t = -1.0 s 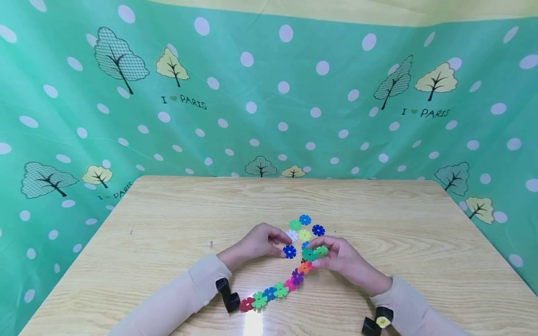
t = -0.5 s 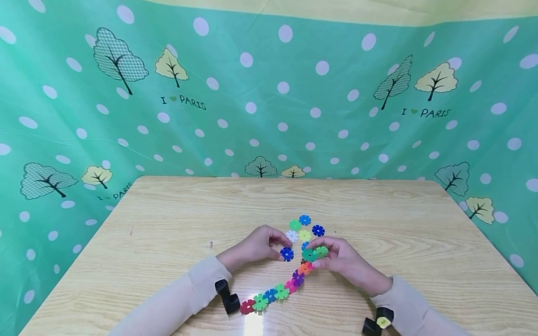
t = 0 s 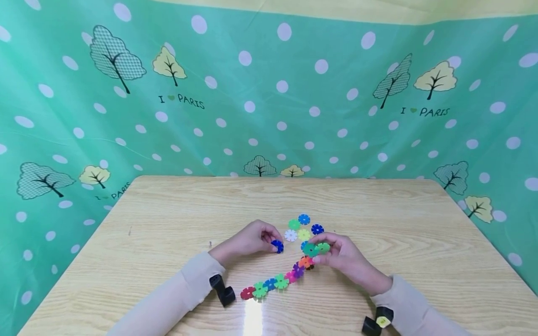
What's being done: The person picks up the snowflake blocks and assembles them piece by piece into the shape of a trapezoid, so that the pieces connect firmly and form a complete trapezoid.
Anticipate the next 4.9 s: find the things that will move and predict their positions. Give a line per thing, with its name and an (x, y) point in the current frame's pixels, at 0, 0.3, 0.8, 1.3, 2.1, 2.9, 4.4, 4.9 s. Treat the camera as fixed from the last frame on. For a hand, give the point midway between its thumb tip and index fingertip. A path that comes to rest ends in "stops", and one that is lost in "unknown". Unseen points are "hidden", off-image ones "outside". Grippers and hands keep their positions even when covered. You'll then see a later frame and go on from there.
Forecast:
multicolored snowflake block chain: (298, 271) (298, 266) (299, 264) (297, 262) (296, 262) (296, 262) (306, 271) (310, 271)
dark blue snowflake block: (277, 246) (278, 242) (284, 240) (294, 241) (297, 243) (297, 242) (310, 251) (314, 251)
left hand: (275, 250) (273, 245) (278, 243) (289, 243) (292, 246) (293, 244) (280, 234) (282, 235)

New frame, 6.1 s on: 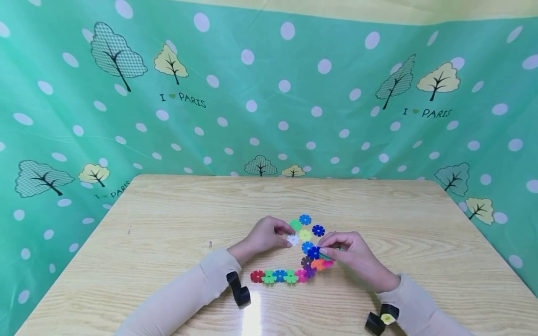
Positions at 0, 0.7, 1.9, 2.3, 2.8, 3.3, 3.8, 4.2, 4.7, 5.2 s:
white snowflake block: (293, 240) (285, 240) (292, 248) (296, 251) (298, 251) (299, 253) (300, 253) (300, 253) (302, 251) (304, 251)
left hand: (289, 242) (283, 243) (287, 247) (291, 249) (295, 249) (298, 248) stops

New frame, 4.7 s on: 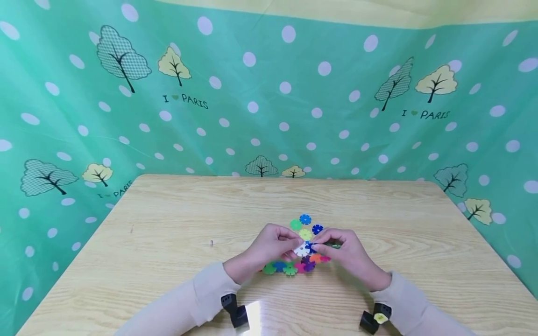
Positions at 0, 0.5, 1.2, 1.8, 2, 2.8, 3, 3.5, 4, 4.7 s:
multicolored snowflake block chain: (308, 266) (307, 266) (309, 265) (310, 265) (313, 269) (330, 273) stops
dark blue snowflake block: (311, 247) (314, 246) (318, 248) (320, 249) (322, 251) (337, 253) stops
white snowflake block: (302, 249) (304, 249) (306, 250) (308, 250) (309, 252) (325, 254) stops
left hand: (299, 245) (299, 244) (301, 247) (302, 247) (302, 248) (297, 257) (300, 262) (303, 264) (304, 267) (304, 269)
right hand: (310, 249) (308, 248) (306, 252) (305, 254) (306, 255) (324, 257) stops

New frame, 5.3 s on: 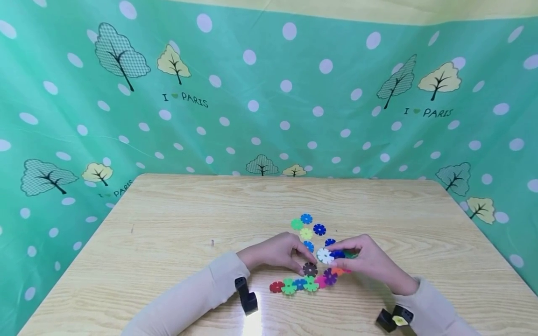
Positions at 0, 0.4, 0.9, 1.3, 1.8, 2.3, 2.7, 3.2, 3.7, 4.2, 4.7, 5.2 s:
multicolored snowflake block chain: (330, 276) (329, 278) (327, 276) (322, 273) (322, 272) (320, 272) (320, 273) (320, 273) (321, 276) (324, 285) (328, 289) (328, 288)
dark blue snowflake block: (338, 255) (336, 255) (336, 252) (328, 248) (328, 247) (326, 247) (325, 248) (325, 246) (328, 248) (332, 262) stops
white snowflake block: (325, 256) (324, 256) (323, 254) (316, 248) (315, 247) (313, 248) (312, 248) (312, 247) (315, 249) (322, 257) (324, 260) (325, 261)
brown snowflake block: (309, 270) (308, 271) (296, 256) (297, 245) (299, 243) (301, 244) (303, 246) (304, 245) (308, 246) (311, 251) (313, 255) (313, 258)
left hand: (307, 273) (305, 272) (293, 259) (291, 247) (292, 243) (295, 246) (297, 247) (298, 248) (301, 247) (306, 249) (287, 230) (291, 225)
right hand: (325, 259) (324, 260) (322, 257) (314, 253) (314, 252) (312, 252) (312, 253) (311, 252) (311, 252) (311, 253) (313, 257) (314, 258)

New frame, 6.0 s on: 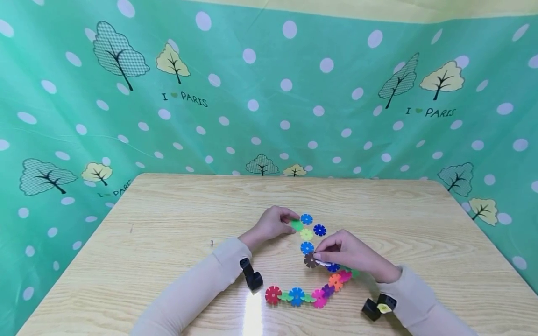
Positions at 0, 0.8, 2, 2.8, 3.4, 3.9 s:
light green snowflake block: (297, 225) (289, 236) (302, 253) stops
left hand: (294, 227) (286, 239) (299, 250) (302, 251) (302, 247) (302, 255)

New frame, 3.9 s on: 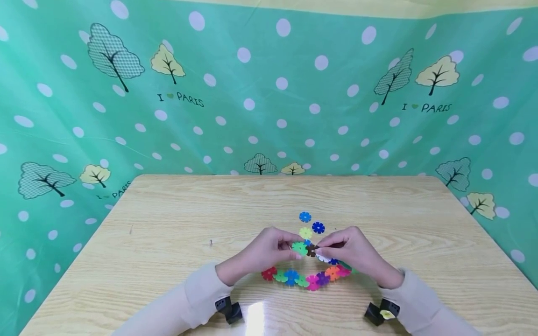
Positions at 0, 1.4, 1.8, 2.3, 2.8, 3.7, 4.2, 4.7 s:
multicolored snowflake block chain: (323, 279) (324, 278) (325, 280) (326, 281) (338, 289) (340, 287) (341, 288) (342, 279)
dark blue snowflake block: (333, 261) (333, 261) (333, 262) (338, 265) (343, 269) (345, 267) hidden hidden
brown snowflake block: (312, 250) (313, 252) (314, 253) (318, 251) (328, 253) (330, 250) stops
light green snowflake block: (300, 248) (302, 250) (304, 251) (306, 252) (317, 254) stops
light blue snowflake block: (307, 243) (307, 243) (307, 243) (307, 243) (307, 243) (305, 247) (303, 248) (293, 246)
right hand: (313, 253) (313, 254) (310, 253) (303, 257) (313, 258) stops

